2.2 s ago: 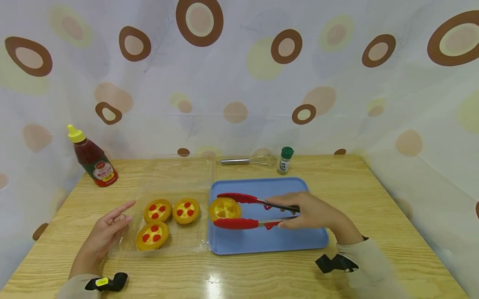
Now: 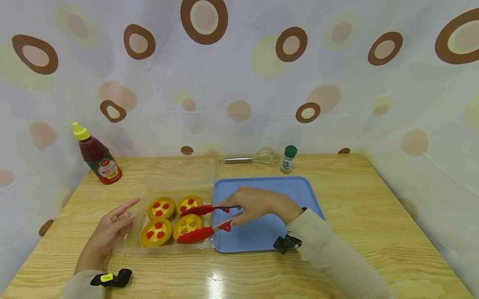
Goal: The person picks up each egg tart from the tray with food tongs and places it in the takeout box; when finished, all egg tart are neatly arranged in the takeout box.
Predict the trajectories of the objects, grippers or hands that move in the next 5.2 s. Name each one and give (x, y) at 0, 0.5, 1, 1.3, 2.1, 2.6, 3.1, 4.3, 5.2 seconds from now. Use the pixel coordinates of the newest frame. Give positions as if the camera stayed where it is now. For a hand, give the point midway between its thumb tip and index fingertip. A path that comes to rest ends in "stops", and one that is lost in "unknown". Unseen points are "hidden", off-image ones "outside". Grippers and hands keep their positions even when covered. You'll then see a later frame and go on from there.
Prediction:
red-tipped metal tongs: (222, 218) (223, 215) (226, 213) (236, 213) (283, 214) (319, 211) (340, 202) (348, 203) (349, 207)
right hand: (231, 213) (232, 211) (238, 210) (247, 209) (293, 210) (328, 209) (347, 201) (353, 200) (330, 182)

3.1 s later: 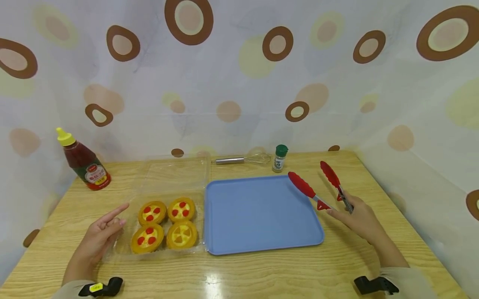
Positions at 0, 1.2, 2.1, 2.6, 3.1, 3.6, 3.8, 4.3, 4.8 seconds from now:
left hand: (135, 210) (136, 209) (136, 209) (136, 209) (135, 209) (136, 210) (136, 210) (136, 210) (124, 204)
right hand: (337, 198) (343, 196) (320, 180) (252, 176) (229, 167) (223, 162) (221, 158) (218, 156) (216, 174)

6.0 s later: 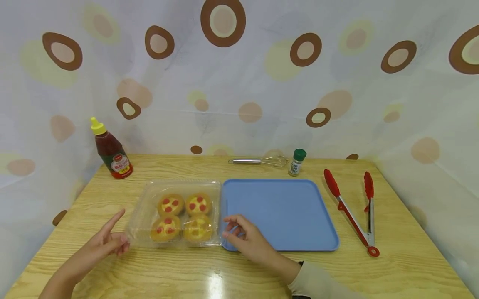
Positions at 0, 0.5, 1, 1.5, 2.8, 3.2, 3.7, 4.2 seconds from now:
clear plastic takeout box: (177, 214) (177, 212) (181, 201) stops
left hand: (135, 218) (138, 214) (145, 206) stops
right hand: (228, 224) (226, 221) (228, 209) (227, 211) (226, 211) (227, 209) (231, 203) (230, 208)

